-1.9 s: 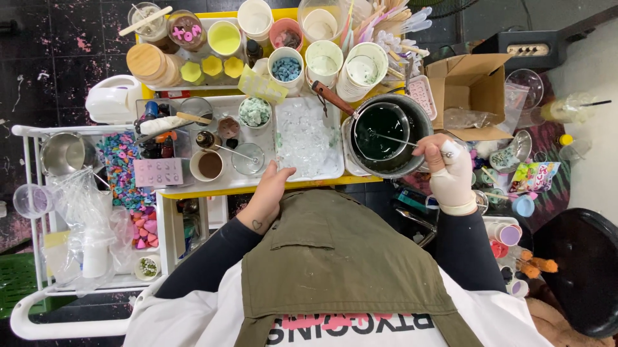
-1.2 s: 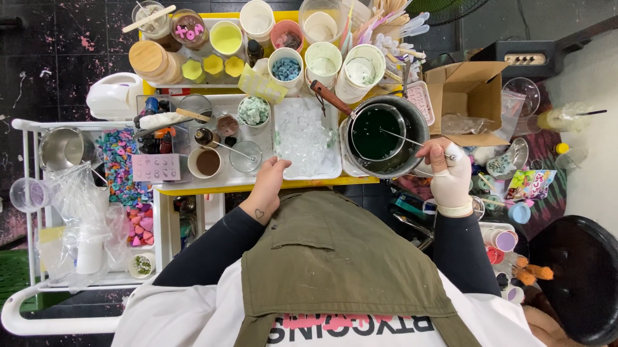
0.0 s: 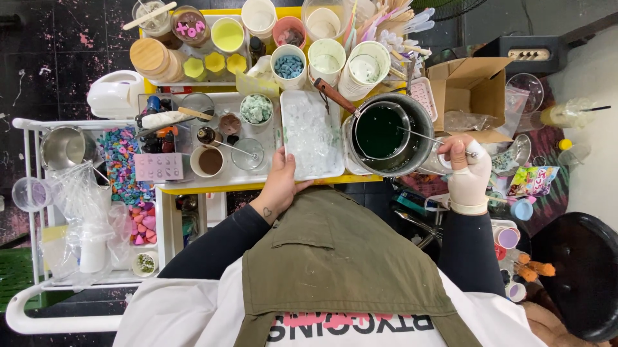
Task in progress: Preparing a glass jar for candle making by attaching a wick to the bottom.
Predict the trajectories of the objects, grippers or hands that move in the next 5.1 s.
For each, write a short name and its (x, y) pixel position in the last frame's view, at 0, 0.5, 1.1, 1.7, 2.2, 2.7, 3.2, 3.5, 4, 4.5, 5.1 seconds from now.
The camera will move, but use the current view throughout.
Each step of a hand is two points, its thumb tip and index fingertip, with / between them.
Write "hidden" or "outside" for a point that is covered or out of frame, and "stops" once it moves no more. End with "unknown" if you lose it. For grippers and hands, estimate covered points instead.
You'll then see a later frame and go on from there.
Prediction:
white tray of clear wax chunks: (312, 135) (313, 141) (288, 152) (224, 128) (190, 114) (242, 46) (297, 19) (312, 24) (318, 34) (316, 38) (308, 37)
thin metal stirring rod: (427, 137) (429, 133) (431, 134) (413, 146) (413, 148) (423, 139) (427, 142) stops
left hand: (292, 155)/(295, 148) (285, 162)/(290, 154) (260, 180)/(264, 168) (186, 167)/(206, 154) (154, 157)/(166, 136) (194, 70)/(205, 61) (250, 17)/(263, 17) (268, 32)/(277, 29) (271, 45)/(278, 35) (272, 48)/(271, 54) (263, 50)/(270, 54)
right hand: (456, 142)/(443, 151) (459, 140)/(444, 149) (463, 143)/(452, 156) (435, 146)/(435, 157) (441, 147)/(438, 158) (443, 141)/(434, 143) (440, 150)/(431, 153) (437, 151)/(428, 154) (441, 150)/(431, 154) stops

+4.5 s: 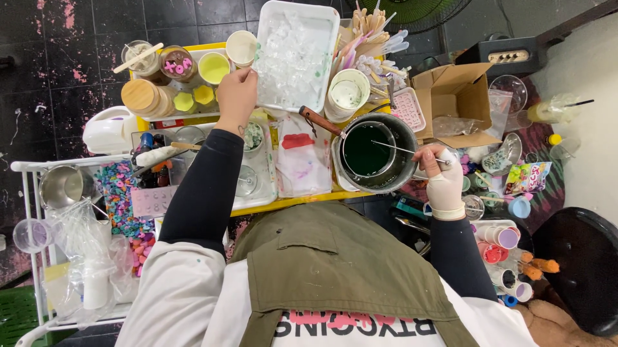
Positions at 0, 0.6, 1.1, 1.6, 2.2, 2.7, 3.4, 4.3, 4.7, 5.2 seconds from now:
white tray of clear wax chunks: (295, 57) (288, 57) (289, 58) (292, 55) (234, 66) (218, 79) (216, 99) (256, 79) stops
thin metal stirring rod: (402, 149) (402, 150) (404, 151) (406, 159) (399, 157) (376, 156) stops
left hand: (254, 71)/(254, 76) (247, 73)/(254, 76) (251, 69)/(258, 55) (255, 65)/(259, 51) (199, 84)/(200, 64) (181, 102)/(183, 85) (180, 121)/(180, 103) (220, 90)/(223, 77) (223, 91)/(224, 83) (231, 99)/(230, 89)
right hand: (426, 152)/(419, 157) (426, 151)/(419, 157) (428, 153)/(420, 157) (430, 151)/(432, 146) (428, 154)/(437, 145) (515, 160)/(519, 158) (301, 78)/(300, 60) (300, 67)/(327, 51) (305, 66)/(320, 54) (310, 64)/(320, 52)

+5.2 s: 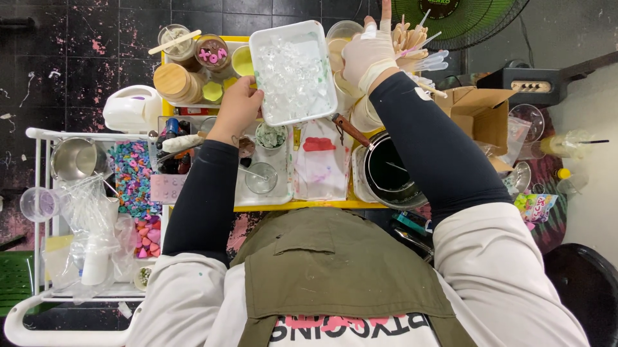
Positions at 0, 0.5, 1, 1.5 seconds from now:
left hand: (263, 93)/(263, 82) (255, 93)/(253, 72) (250, 107)/(244, 79) (336, 145)/(330, 118)
right hand: (346, 68)/(357, 57) (348, 71)/(350, 59) (380, 110)/(394, 87) (453, 196)/(475, 171)

